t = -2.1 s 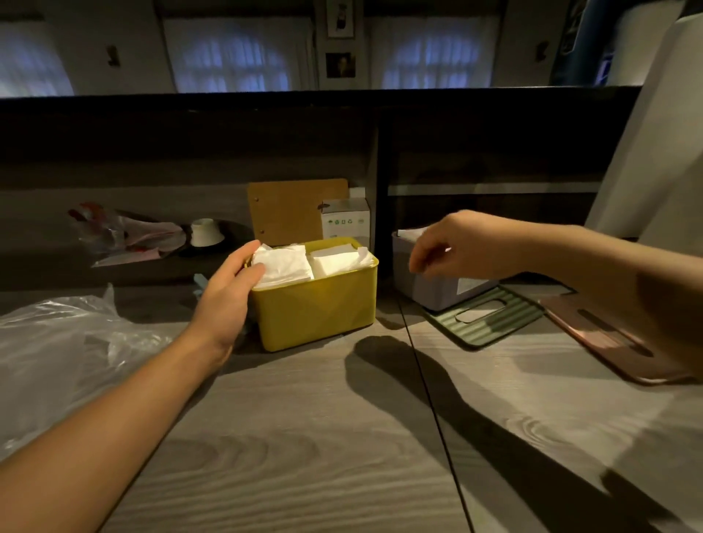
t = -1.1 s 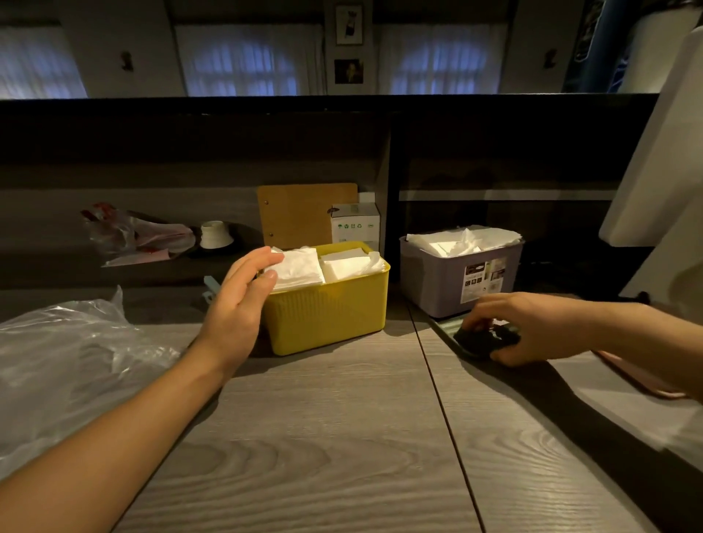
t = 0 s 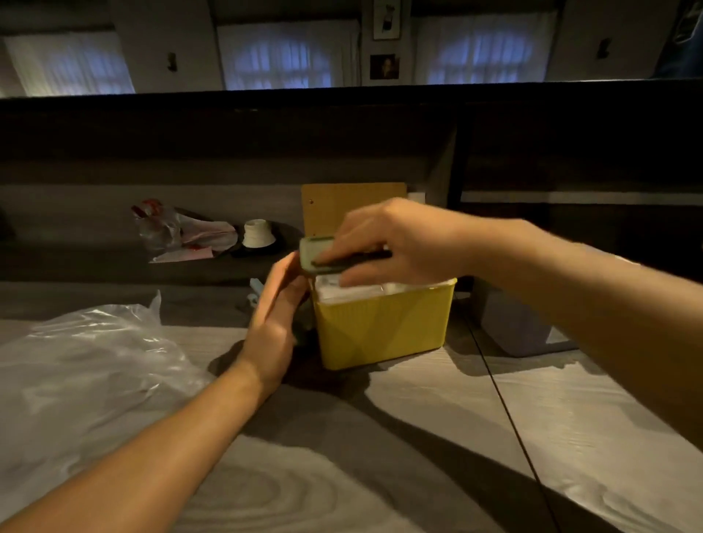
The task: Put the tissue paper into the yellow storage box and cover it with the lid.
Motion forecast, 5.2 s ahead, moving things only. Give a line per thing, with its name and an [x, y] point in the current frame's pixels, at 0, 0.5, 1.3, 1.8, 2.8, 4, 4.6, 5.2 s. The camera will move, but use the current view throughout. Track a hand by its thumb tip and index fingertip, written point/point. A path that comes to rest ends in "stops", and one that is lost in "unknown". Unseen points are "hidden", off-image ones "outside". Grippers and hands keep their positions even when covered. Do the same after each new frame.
green ribbed lid: [351, 255] [361, 278] [369, 275] [389, 259] stops
pink ribbed lid: outside outside outside outside outside [578, 284] [555, 278] [560, 286]
left hand: [305, 277]/[317, 253] [326, 283]/[320, 247] [325, 289]/[324, 253] [320, 288]/[323, 246] [378, 352]/[392, 328] [379, 352]/[394, 324] [381, 350]/[396, 326] [386, 358]/[402, 327]
right hand: [339, 272]/[317, 252] [352, 290]/[332, 279] [381, 265]/[380, 238] [570, 240]/[549, 239] [644, 355]/[650, 355] [568, 290]/[528, 277] [506, 264]/[501, 237] [513, 277]/[504, 245]

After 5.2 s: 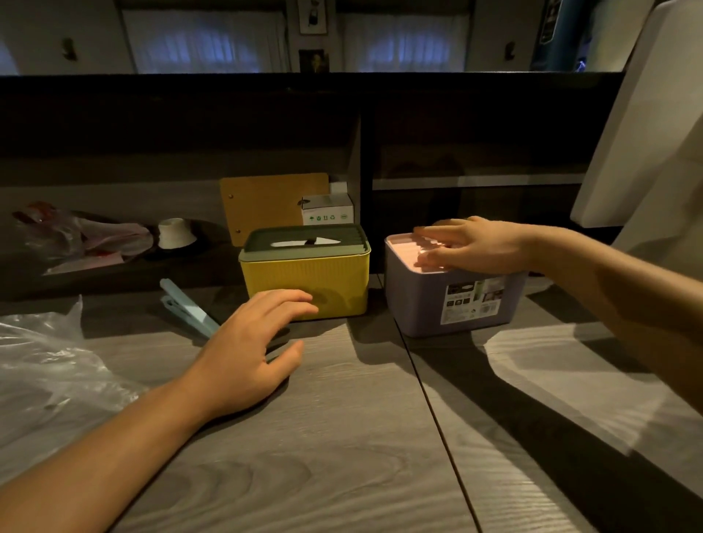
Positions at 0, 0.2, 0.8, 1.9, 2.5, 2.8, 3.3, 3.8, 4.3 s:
pink ribbed lid: [439, 252] [447, 250] [462, 274] [355, 297] [354, 297] [359, 296] [358, 293] [352, 299] [369, 290]
purple storage box: [455, 291] [456, 291] [466, 325] [364, 355] [365, 356] [368, 355] [369, 354] [369, 358] [378, 343]
left hand: [304, 341]/[322, 310] [306, 342]/[325, 308] [348, 392]/[351, 290] [301, 350]/[307, 272] [310, 351]/[299, 262] [328, 378]/[293, 256] [328, 378]/[277, 247] [308, 335]/[305, 272] [316, 318]/[309, 259]
right hand: [418, 252]/[413, 226] [437, 237]/[438, 219] [451, 264]/[437, 250] [352, 282]/[341, 255] [344, 283]/[335, 256] [347, 272]/[341, 253] [351, 275]/[342, 253] [348, 282]/[332, 259] [356, 279]/[338, 255]

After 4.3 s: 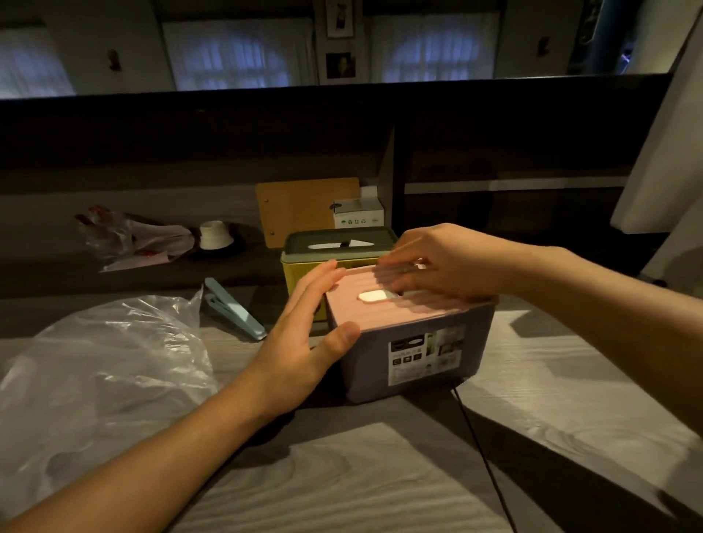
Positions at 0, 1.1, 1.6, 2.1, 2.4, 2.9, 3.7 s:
pink ribbed lid: [404, 295] [425, 290] [425, 290] [425, 290] hidden hidden hidden
purple storage box: [412, 346] [438, 320] [438, 320] [438, 320] hidden hidden hidden
clear plastic bag: [104, 379] [90, 398] [391, 486] outside outside outside outside
light blue sealing clip: [233, 309] [165, 343] [375, 380] outside hidden hidden hidden
left hand: [356, 321]/[346, 263] [150, 310]/[170, 322] [400, 362]/[414, 335] outside outside outside outside
right hand: [390, 283]/[372, 260] [143, 360]/[142, 353] [464, 364]/[447, 385] outside outside outside outside

